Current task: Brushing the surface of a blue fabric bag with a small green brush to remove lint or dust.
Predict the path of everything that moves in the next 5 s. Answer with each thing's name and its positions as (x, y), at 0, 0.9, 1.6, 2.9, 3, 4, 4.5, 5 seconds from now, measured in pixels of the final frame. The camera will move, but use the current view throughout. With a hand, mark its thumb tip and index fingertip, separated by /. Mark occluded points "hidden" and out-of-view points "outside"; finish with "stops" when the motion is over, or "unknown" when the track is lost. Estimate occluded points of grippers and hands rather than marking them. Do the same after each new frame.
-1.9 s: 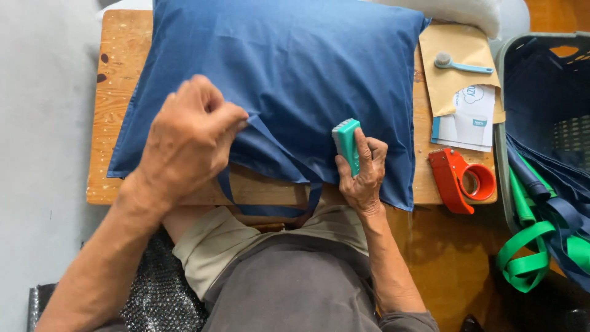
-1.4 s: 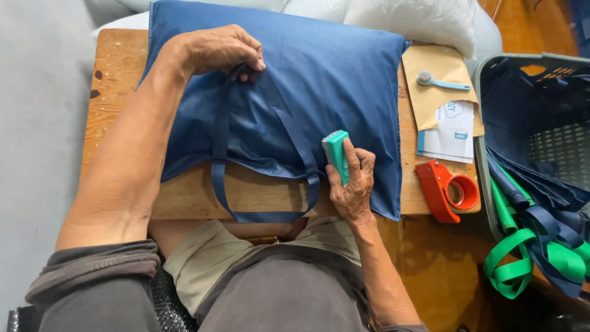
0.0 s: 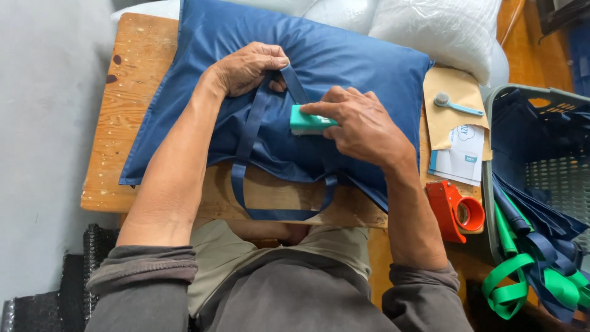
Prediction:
stuffed blue fabric bag: (281, 97) (284, 108) (303, 111) (310, 116) (316, 119) (296, 104) (292, 100) (289, 102)
small green scrub brush: (315, 120) (326, 164) (366, 201) (416, 202) (419, 202) (364, 112) (346, 121) (324, 130)
left hand: (291, 61)/(286, 70) (289, 59)/(283, 68) (272, 123)/(259, 134) (273, 264)/(287, 244) (299, 258)/(316, 257) (329, 15)/(382, 70) (329, 8)/(382, 64) (336, 15)/(378, 64)
right hand: (327, 134)/(302, 112) (325, 176)/(327, 154) (352, 218)/(395, 188) (402, 212)/(446, 188) (405, 213)/(448, 189) (354, 128)/(372, 100) (337, 138)/(351, 108) (318, 146)/(332, 116)

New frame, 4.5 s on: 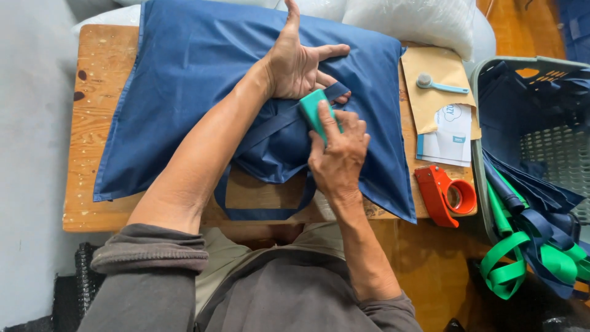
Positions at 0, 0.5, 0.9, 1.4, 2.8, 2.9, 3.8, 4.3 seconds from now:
stuffed blue fabric bag: (261, 100) (258, 101) (263, 102) (264, 101) (270, 106) (263, 108) (259, 117) (277, 104)
small green scrub brush: (319, 115) (296, 127) (250, 161) (262, 152) (354, 193) (393, 178) (131, 174) (99, 185)
left hand: outside/(352, 51) (292, 5)/(348, 51) (292, 9)/(347, 52) (289, 14)/(346, 53) (309, 154)/(316, 132) (260, 273)/(281, 255) (185, 184)/(184, 184) (106, 177)/(109, 168)
right hand: (312, 134)/(322, 101) (293, 145)/(302, 112) (256, 163)/(235, 148) (262, 152)/(248, 143) (351, 212)/(362, 177) (385, 192)/(410, 164) (150, 184)/(119, 165) (121, 191)/(85, 182)

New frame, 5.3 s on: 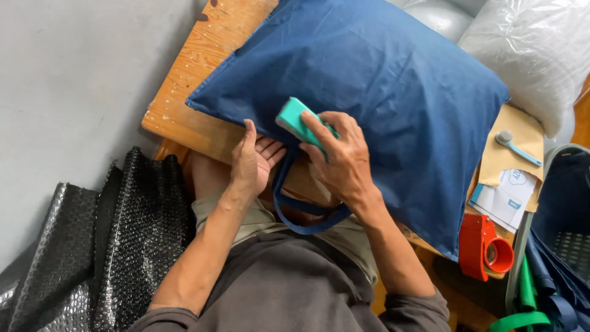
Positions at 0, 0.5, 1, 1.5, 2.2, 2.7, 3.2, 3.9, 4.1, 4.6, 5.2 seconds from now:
stuffed blue fabric bag: (369, 97) (363, 101) (353, 102) (355, 97) (335, 88) (364, 94) (375, 72) (375, 99) (374, 100) (372, 99) (368, 104)
small green scrub brush: (303, 124) (337, 167) (338, 155) (400, 205) (429, 228) (435, 212) (348, 173) (347, 182) (308, 178) (323, 186) (310, 183)
left hand: (247, 116)/(265, 126) (256, 122)/(260, 132) (317, 160)/(325, 168) (323, 151)/(331, 159) (329, 189)/(328, 181) (285, 87)/(266, 109) (313, 14)/(259, 9) (263, 175)/(265, 184) (256, 173)/(258, 184) (260, 172)/(262, 184) (280, 182)/(289, 187)
right hand: (304, 143)/(305, 116) (339, 176)/(332, 164) (337, 170)/(341, 151) (397, 214)/(398, 200) (417, 229)/(445, 227) (427, 216)/(440, 204) (341, 184)/(356, 168) (338, 194)/(358, 170) (296, 191)/(322, 159) (323, 197)/(322, 181) (306, 196)/(308, 179)

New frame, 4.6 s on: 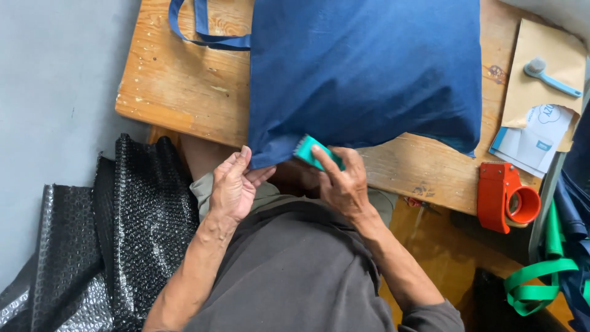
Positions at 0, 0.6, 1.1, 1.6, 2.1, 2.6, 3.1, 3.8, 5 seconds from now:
stuffed blue fabric bag: (365, 41) (362, 49) (363, 50) (356, 52) (355, 54) (349, 50) (347, 51) (337, 48) (315, 21)
small green scrub brush: (318, 155) (301, 154) (304, 156) (381, 162) (382, 157) (359, 150) (375, 150) (402, 161) (400, 160)
left hand: (247, 148)/(252, 161) (272, 155)/(283, 158) (304, 151)/(311, 160) (310, 149)/(318, 148) (320, 149)/(329, 159) (336, 149)/(345, 150) (362, 145)/(375, 153) (381, 159)/(390, 162) (270, 157)/(260, 168)
right hand: (320, 167)/(315, 150) (300, 169)/(298, 151) (300, 171)/(303, 152) (369, 171)/(392, 154) (373, 166)/(385, 152) (347, 163)/(359, 147) (363, 160)/(381, 145) (386, 169)/(410, 158) (387, 169)/(418, 159)

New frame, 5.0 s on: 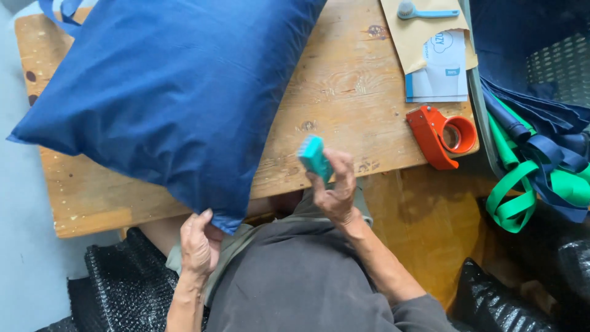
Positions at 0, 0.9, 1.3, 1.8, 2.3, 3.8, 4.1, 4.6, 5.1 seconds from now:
stuffed blue fabric bag: (184, 78) (180, 56) (201, 56) (243, 62) (256, 72) (229, 80) (230, 79) (224, 83) (217, 85)
small green scrub brush: (315, 160) (386, 1) (294, 160) (296, 156) (220, 219) (279, 159) (248, 178) (303, 152) (315, 145)
left hand: (210, 210)/(205, 225) (19, 206)/(56, 173) (222, 148)/(174, 131) (218, 189)/(219, 189) (238, 213)/(235, 211) (235, 189)/(244, 184) (249, 178)/(259, 173) (249, 173)/(263, 164) (258, 168)/(273, 164)
right hand: (311, 171)/(327, 153) (383, 1)/outside (283, 170)/(307, 143) (289, 170)/(304, 140) (225, 229)/(215, 207) (277, 168)/(282, 146) (253, 191)/(249, 172) (298, 165)/(307, 144) (311, 156)/(317, 137)

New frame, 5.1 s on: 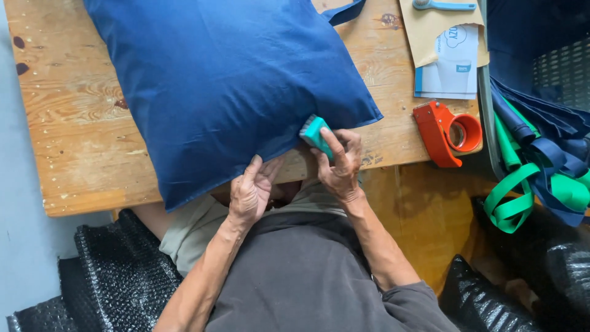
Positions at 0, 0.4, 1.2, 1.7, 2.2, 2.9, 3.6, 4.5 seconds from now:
stuffed blue fabric bag: (221, 66) (217, 59) (217, 57) (210, 54) (209, 53) (211, 43) (214, 33) (214, 33)
small green scrub brush: (320, 136) (286, 144) (337, 135) (341, 133) (351, 133) (364, 131) (378, 67) (395, 68)
left hand: (260, 157)/(275, 154) (276, 150)/(288, 147) (292, 144)/(311, 139) (312, 140)/(330, 137) (332, 126)/(346, 121) (333, 134)/(348, 130) (253, 101)/(210, 48) (253, 108)/(209, 59)
right hand: (315, 147)/(323, 128) (282, 158)/(285, 139) (332, 144)/(337, 127) (333, 145)/(342, 127) (340, 145)/(357, 126) (355, 143)/(377, 121) (370, 78)/(383, 60) outside

